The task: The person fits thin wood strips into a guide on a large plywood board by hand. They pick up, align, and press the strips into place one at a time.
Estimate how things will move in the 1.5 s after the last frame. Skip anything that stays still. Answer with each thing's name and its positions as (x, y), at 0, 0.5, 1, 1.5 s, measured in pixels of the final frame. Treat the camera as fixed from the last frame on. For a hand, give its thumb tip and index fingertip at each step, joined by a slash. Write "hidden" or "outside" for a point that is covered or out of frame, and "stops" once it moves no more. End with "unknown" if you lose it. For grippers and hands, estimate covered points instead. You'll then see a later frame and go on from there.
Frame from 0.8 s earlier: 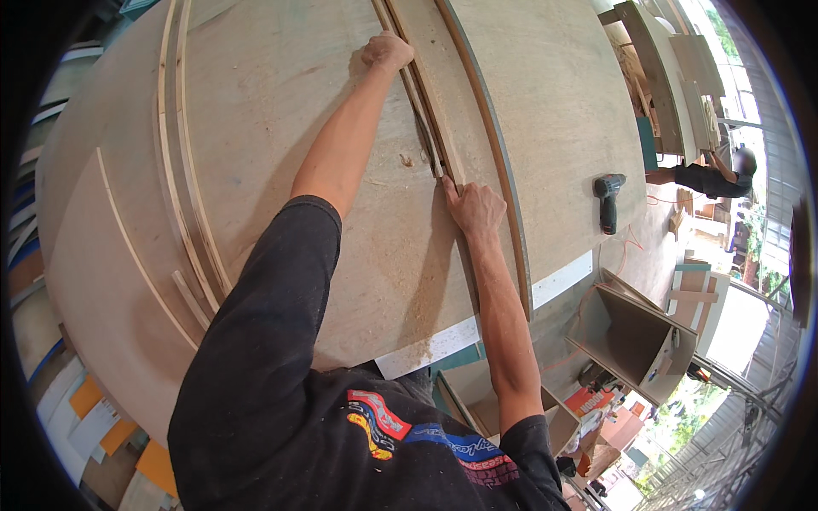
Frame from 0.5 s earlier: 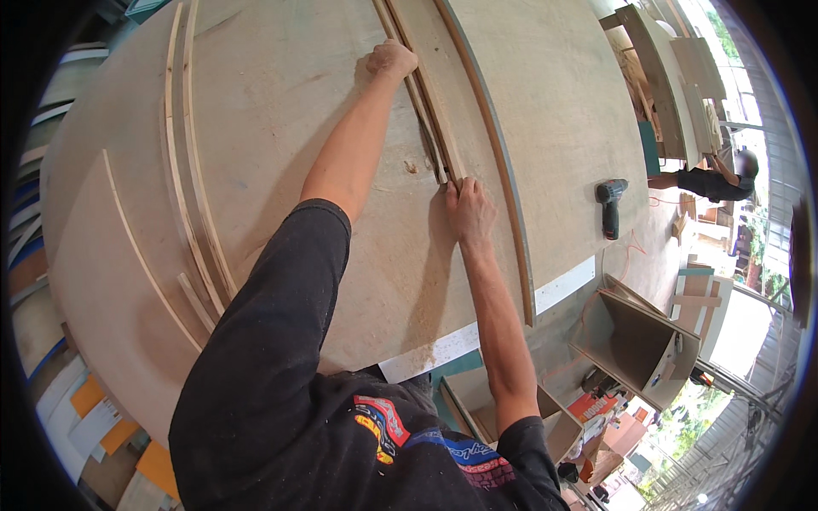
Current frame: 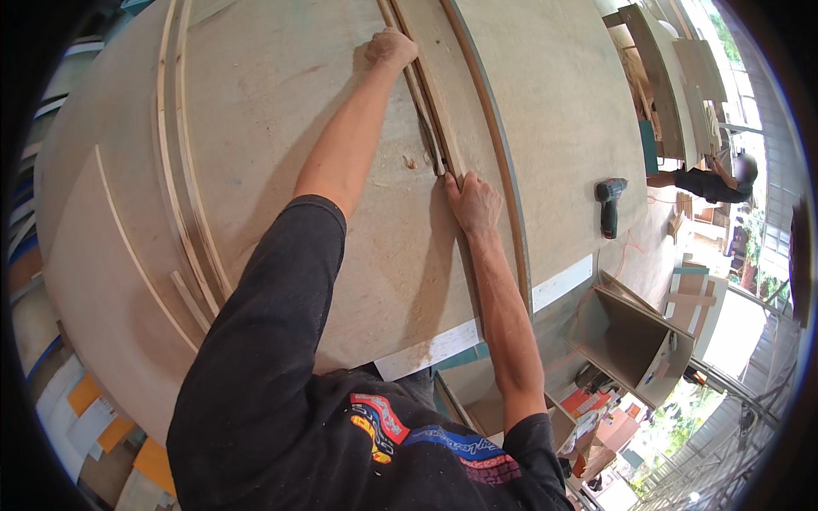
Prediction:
thin wood strip: (406, 66) (404, 62) (405, 62) (387, 21)
left hand: (409, 44)/(393, 46) (406, 40)/(389, 40) (404, 39)/(391, 41) (384, 0)/(377, 7)
right hand: (449, 176)/(466, 191) (447, 172)/(465, 194) (458, 198)/(466, 196) (479, 202)/(473, 215)

